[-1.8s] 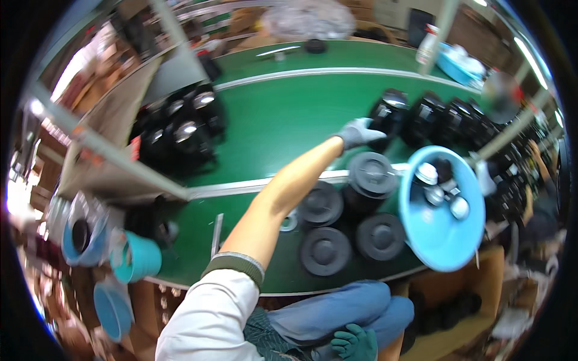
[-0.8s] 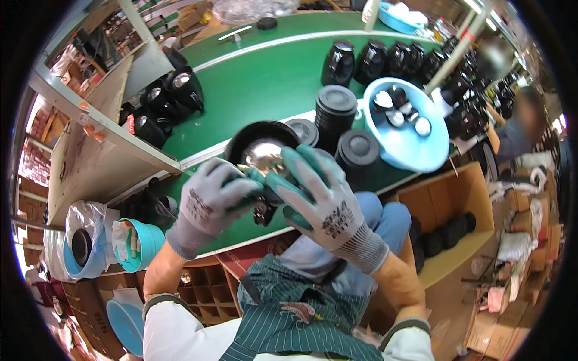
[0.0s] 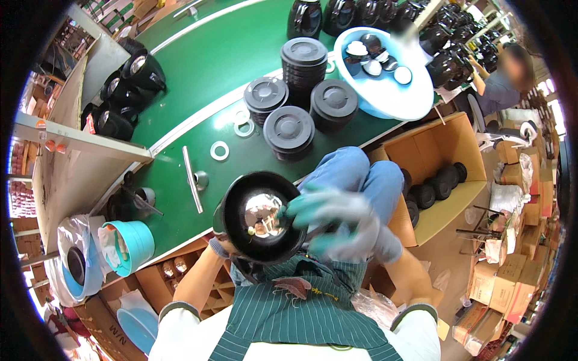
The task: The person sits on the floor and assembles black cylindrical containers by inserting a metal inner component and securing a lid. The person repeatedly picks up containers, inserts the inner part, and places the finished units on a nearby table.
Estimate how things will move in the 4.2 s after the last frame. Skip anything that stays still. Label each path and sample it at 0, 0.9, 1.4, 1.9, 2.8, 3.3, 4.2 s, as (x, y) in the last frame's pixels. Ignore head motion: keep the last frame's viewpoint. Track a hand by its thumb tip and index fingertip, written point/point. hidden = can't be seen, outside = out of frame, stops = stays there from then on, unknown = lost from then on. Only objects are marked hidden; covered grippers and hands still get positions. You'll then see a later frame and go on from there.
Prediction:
glossy black thermos jug: (262, 218) (256, 195) (309, 218) (352, 206) (338, 193) (332, 203) (360, 210)
round black base lid: hidden (307, 186) (359, 215) (396, 214) (400, 205) (398, 221) hidden
left hand: (256, 221)/(264, 196) (227, 199)/(245, 190) (258, 212)/(263, 191) (292, 180)/(292, 162) (265, 155)/(287, 152) (241, 158)/(274, 149) (366, 259)/(412, 194)
right hand: (323, 251)/(305, 228) (303, 227)/(307, 149) (358, 215)/(345, 173) (386, 239)/(402, 178) (410, 204)/(395, 169) (394, 260)/(408, 186) (398, 211)/(380, 192)

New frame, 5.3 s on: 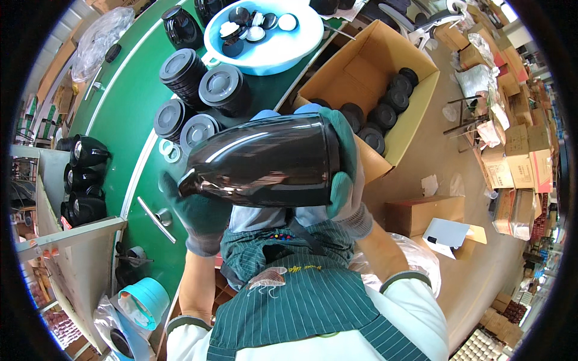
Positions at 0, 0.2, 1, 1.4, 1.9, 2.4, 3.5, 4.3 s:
glossy black thermos jug: (262, 162) (252, 181) (257, 183) (281, 159) (301, 193) (293, 213) (283, 216) (283, 216)
round black base lid: (332, 158) (308, 176) (334, 161) (326, 128) (296, 166) (286, 185) (284, 200) (284, 200)
metal T-handle wrench: (158, 219) (158, 219) (158, 219) (158, 219) (158, 219) (154, 216) (283, 176) (285, 173)
left hand: (162, 179)/(200, 150) (197, 176)/(215, 164) (223, 212)/(197, 175) (216, 172)/(239, 157) (247, 209)/(243, 196) (163, 212)/(161, 210) (270, 162)/(275, 152) (310, 133)/(315, 138)
right hand: (344, 177)/(334, 119) (320, 228)/(297, 155) (345, 157)/(316, 145) (345, 199)/(339, 115) (315, 202)/(301, 165) (288, 221)/(301, 152) (337, 162)/(310, 157) (317, 241)/(328, 228)

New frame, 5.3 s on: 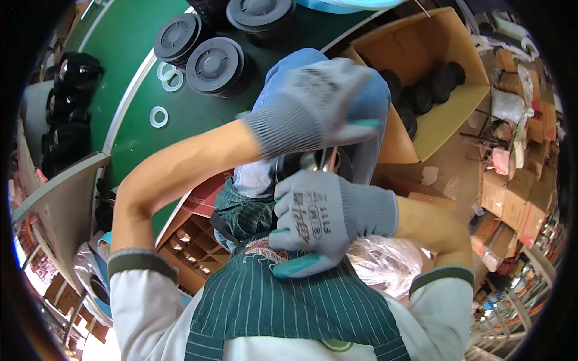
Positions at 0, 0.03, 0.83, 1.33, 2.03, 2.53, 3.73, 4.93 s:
glossy black thermos jug: (287, 170) (287, 170) (287, 170) (287, 170) (287, 170) (287, 170) (295, 179) (315, 182)
round black base lid: (307, 167) (307, 167) (307, 167) (307, 167) (307, 167) (307, 167) (313, 181) (324, 173)
metal T-handle wrench: (322, 160) (330, 158) (334, 140) (332, 163) (333, 167) (329, 172) (144, 168) (152, 179)
left hand: (370, 134)/(361, 80) (360, 139)/(339, 75) (333, 155)/(294, 119) (329, 162)/(285, 126) (324, 182)/(308, 141) (312, 185)/(320, 139) (153, 160)/(143, 163) (314, 176)/(300, 126)
right hand: (291, 268)/(295, 238) (291, 267)/(299, 238) (349, 177)/(373, 148) (314, 71)/(298, 84) (353, 91)/(354, 119) (378, 118)/(370, 145) (302, 230)/(331, 167) (320, 217)/(355, 152)

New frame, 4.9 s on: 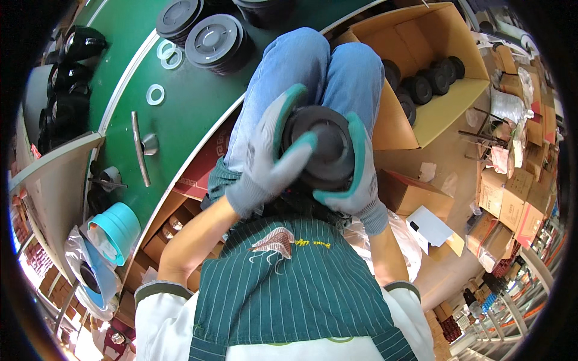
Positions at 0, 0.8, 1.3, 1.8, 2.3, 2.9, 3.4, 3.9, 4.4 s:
glossy black thermos jug: (312, 162) (342, 178) (298, 157) (305, 163) (311, 173) (301, 163) (296, 170) (303, 165) (311, 170)
round black base lid: (321, 147) (355, 161) (301, 118) (316, 123) (323, 131) (311, 122) (304, 129) (311, 123) (317, 124)
left hand: (310, 145)/(297, 94) (326, 124)/(344, 84) (175, 76)/(187, 47) (250, 71)/(276, 41) (267, 74)/(294, 49) (290, 66)/(289, 34) (262, 89)/(277, 53) (221, 56)/(245, 42) (300, 140)/(307, 87)
right hand: (316, 195)/(353, 125) (385, 116)/(378, 111) (452, 133)/(432, 99) (394, 117)/(349, 104) (423, 128)/(372, 109) (373, 147)/(347, 116) (377, 123)/(316, 101) (420, 114)/(378, 86) (331, 150)/(330, 104)

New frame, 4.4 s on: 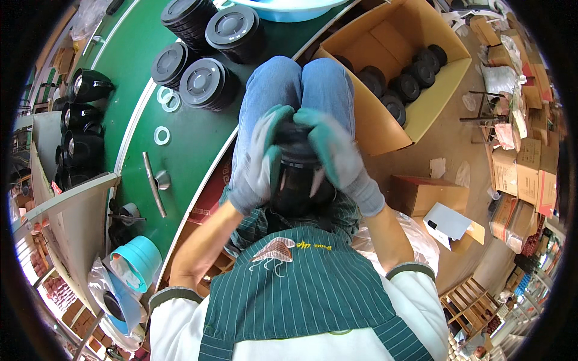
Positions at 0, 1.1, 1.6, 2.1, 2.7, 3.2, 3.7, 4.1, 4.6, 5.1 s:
glossy black thermos jug: (298, 180) (311, 147) (267, 115) (282, 134) (311, 101) (298, 169) (295, 174) (289, 178) (287, 186) (287, 186)
round black base lid: (296, 140) (378, 148) (340, 123) (368, 145) (387, 93) (301, 135) (300, 143) (299, 154) (294, 164) (294, 164)
metal T-handle wrench: (156, 183) (156, 183) (156, 183) (156, 183) (156, 183) (157, 189) (169, 167) (298, 123) (291, 129) (302, 140)
left hand: (278, 155)/(282, 110) (307, 207)/(263, 121) (186, 106)/(209, 89) (187, 123)/(196, 90) (248, 135)/(228, 97) (178, 159)/(151, 151) (178, 162)/(175, 156) (298, 154)/(310, 104) (280, 163)/(278, 113) (292, 137)/(286, 131)
right hand: (308, 159)/(304, 120) (377, 131)/(353, 116) (348, 194)/(381, 106) (363, 169)/(363, 114) (396, 117)/(384, 81) (306, 163)/(312, 123) (300, 186)/(301, 135) (314, 182)/(341, 111) (303, 109)/(298, 84) (352, 102)/(341, 133)

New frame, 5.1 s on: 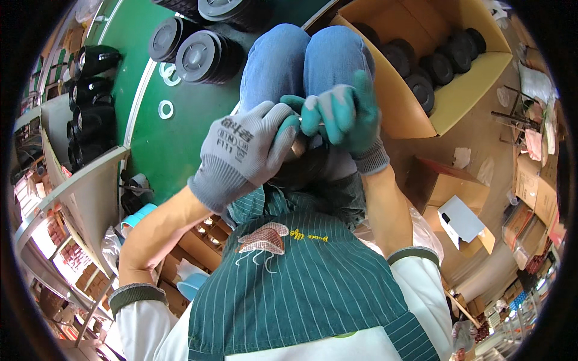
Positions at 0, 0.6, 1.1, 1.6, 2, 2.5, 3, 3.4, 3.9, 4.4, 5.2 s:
round black base lid: (298, 152) (298, 152) (298, 152) (301, 150) (303, 149) (289, 157) (289, 157) (289, 157) (289, 157) (289, 157) (319, 198)
metal T-handle wrench: (298, 128) (252, 111) (294, 140) (247, 116) (279, 148) (276, 129) (288, 134) (286, 176) (265, 164) (233, 135) (156, 155)
left hand: (286, 124)/(283, 114) (313, 63)/(305, 80) (376, 109)/(375, 114) (311, 133)/(270, 116) (304, 124)/(263, 103) (303, 131)/(250, 107) (305, 145)/(272, 103) (299, 167)/(294, 121) (292, 166)/(310, 112) (298, 135)/(297, 91) (175, 146)/(151, 137)
right hand: (366, 87)/(350, 122) (324, 209)/(342, 191) (272, 240)/(294, 229) (257, 244)/(259, 209) (344, 158)/(345, 128) (256, 41)/(243, 59) (303, 50)/(286, 58) (358, 90)/(329, 86) (368, 102)/(348, 107) (351, 110)/(350, 82) (301, 229)/(318, 191)

